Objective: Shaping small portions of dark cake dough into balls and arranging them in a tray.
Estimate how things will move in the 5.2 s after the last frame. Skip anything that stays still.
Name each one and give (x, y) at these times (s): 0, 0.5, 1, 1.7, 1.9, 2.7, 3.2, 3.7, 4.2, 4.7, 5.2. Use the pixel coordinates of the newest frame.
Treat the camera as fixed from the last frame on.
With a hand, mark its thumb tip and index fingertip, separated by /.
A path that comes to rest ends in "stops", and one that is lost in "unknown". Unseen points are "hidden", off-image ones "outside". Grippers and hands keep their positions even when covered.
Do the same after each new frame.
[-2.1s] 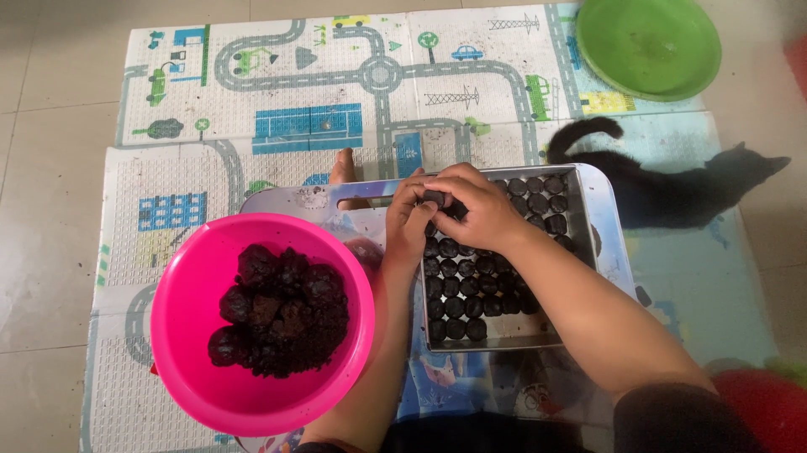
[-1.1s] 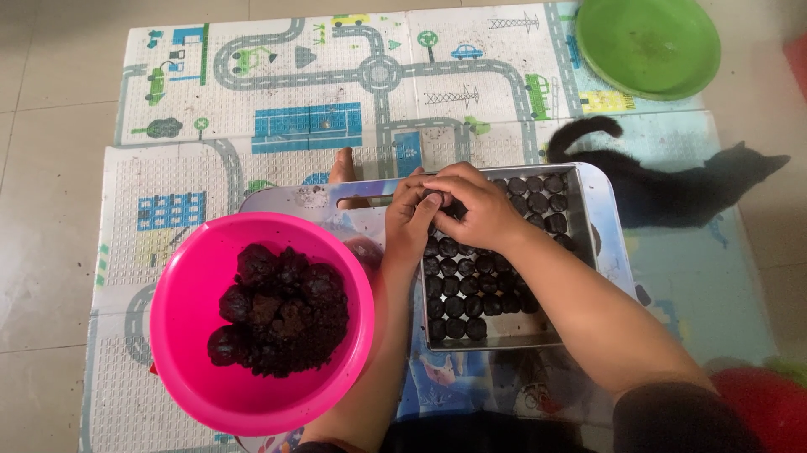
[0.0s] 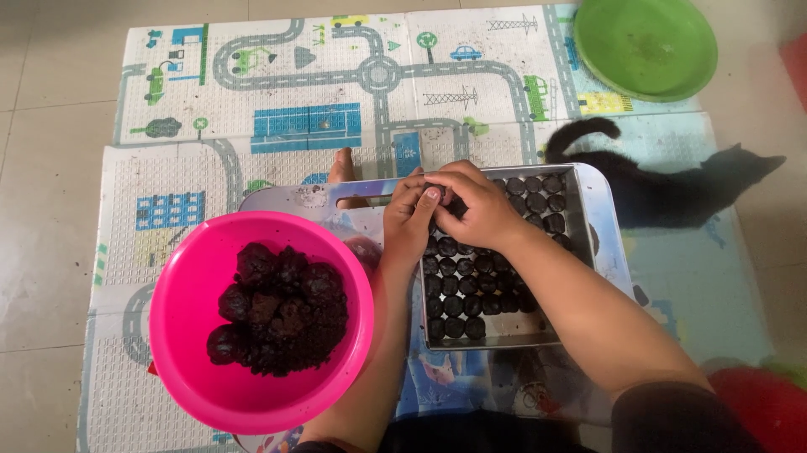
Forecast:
left hand: (434, 186)/(444, 203) (434, 188)/(440, 205) (428, 188)/(440, 202) (421, 184)/(435, 197) (423, 185)/(437, 196) (422, 189)/(435, 200) (420, 189)/(436, 187) (429, 188)/(433, 188) stops
right hand: (429, 202)/(424, 176) (428, 204)/(430, 173) (428, 201)/(432, 171) (434, 199)/(430, 174) (432, 199)/(429, 172) (427, 203)/(432, 180) (428, 200)/(427, 175) (442, 189)/(427, 170) (448, 182)/(433, 172) stops

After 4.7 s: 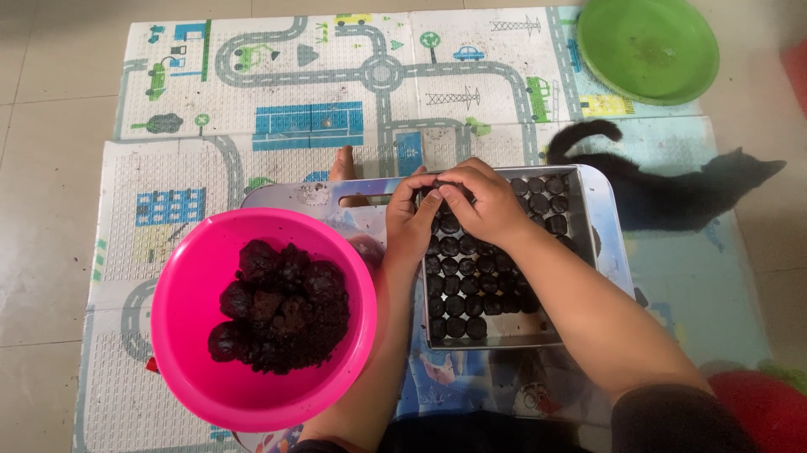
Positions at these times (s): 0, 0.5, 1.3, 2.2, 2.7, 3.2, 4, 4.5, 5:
small dark dough ball: (438, 186) (437, 186) (426, 190) (433, 201) (442, 203) (444, 195) (444, 200) stops
left hand: (437, 188)/(435, 182) (438, 190)/(434, 181) (416, 181)/(423, 190) (423, 188)/(437, 207) (434, 190)/(437, 208) stops
right hand: (445, 184)/(439, 176) (450, 181)/(439, 175) (415, 193)/(413, 170) (420, 209)/(425, 189) (423, 205)/(418, 182) (427, 201)/(422, 177) (425, 205)/(420, 175) (425, 212)/(427, 188) (425, 211)/(424, 188)

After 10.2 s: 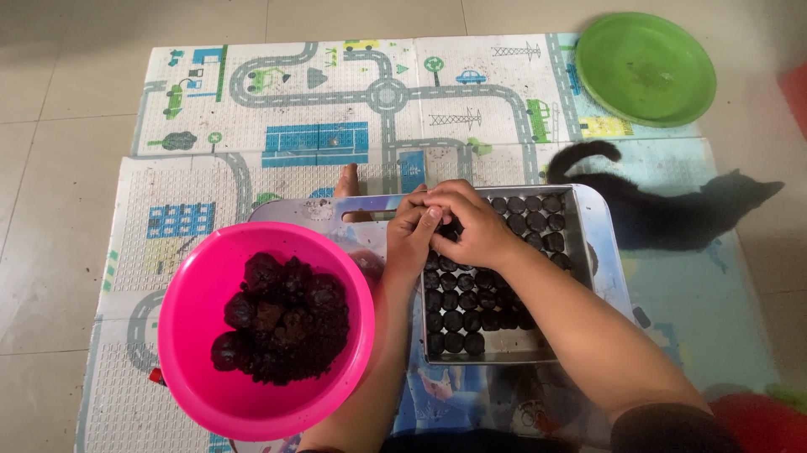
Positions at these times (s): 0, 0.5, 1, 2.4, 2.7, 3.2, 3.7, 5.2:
small dark dough ball: (448, 223) (447, 221) (458, 203) (512, 321) (500, 323) stops
left hand: (438, 206)/(447, 222) (438, 206)/(447, 219) (411, 190)/(444, 191) (423, 190)/(449, 193) (427, 191)/(447, 192) (431, 192)/(447, 193) (433, 192)/(447, 192) (438, 190)/(450, 191)
right hand: (426, 230)/(423, 201) (427, 225)/(426, 206) (445, 211)/(443, 189) (507, 327)/(507, 311) (493, 352)/(500, 310) (508, 337)/(491, 312) (506, 333)/(501, 312) (492, 348)/(497, 312)

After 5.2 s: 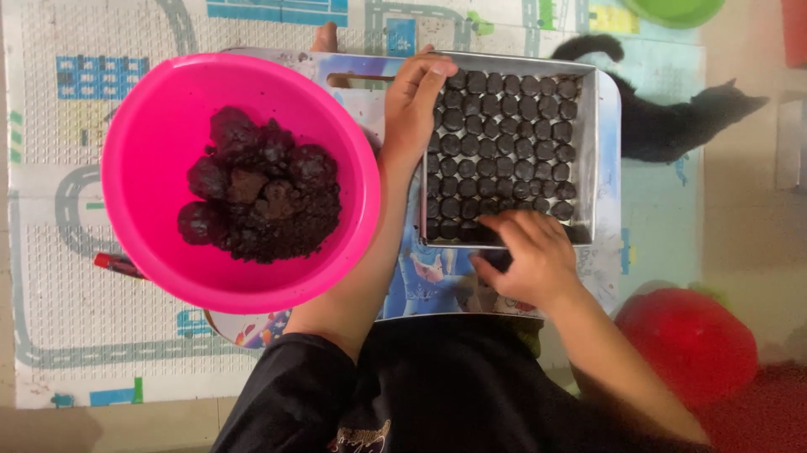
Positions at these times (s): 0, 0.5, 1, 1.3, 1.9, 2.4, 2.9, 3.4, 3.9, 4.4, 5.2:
left hand: (442, 69)/(456, 73) (452, 63)/(466, 70) (456, 64)/(468, 72) (456, 66)/(469, 75) (458, 64)/(471, 70) (458, 63)/(471, 70) (462, 66)/(473, 71) (461, 63)/(474, 73) stops
right hand: (475, 253)/(487, 217) (330, 313)/(317, 245) (290, 317)/(294, 248) (305, 316)/(310, 257) (316, 297)/(274, 259) (308, 303)/(282, 251) (318, 295)/(304, 255) (290, 317)/(278, 250) (293, 326)/(303, 262) (316, 310)/(287, 269) (315, 310)/(303, 257)

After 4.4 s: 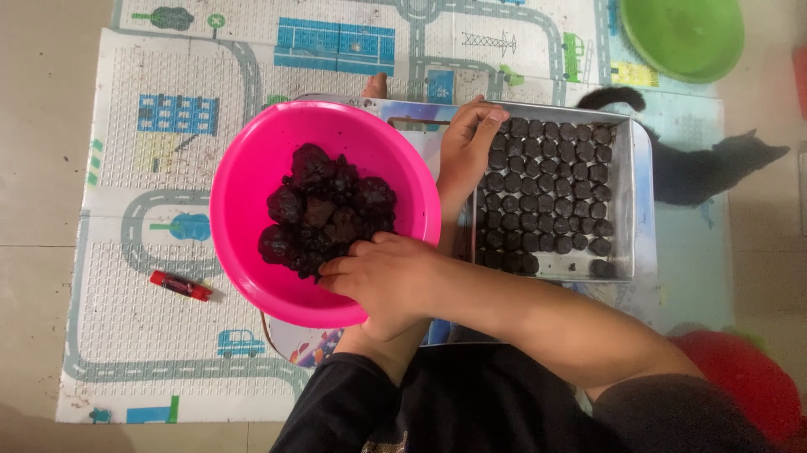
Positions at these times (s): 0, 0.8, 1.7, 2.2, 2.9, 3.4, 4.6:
right hand: (365, 324)/(336, 288) (363, 326)/(352, 277) (370, 325)/(345, 284) (371, 328)/(345, 290) (365, 333)/(355, 289) (347, 359)/(358, 289) (346, 351)/(365, 289)

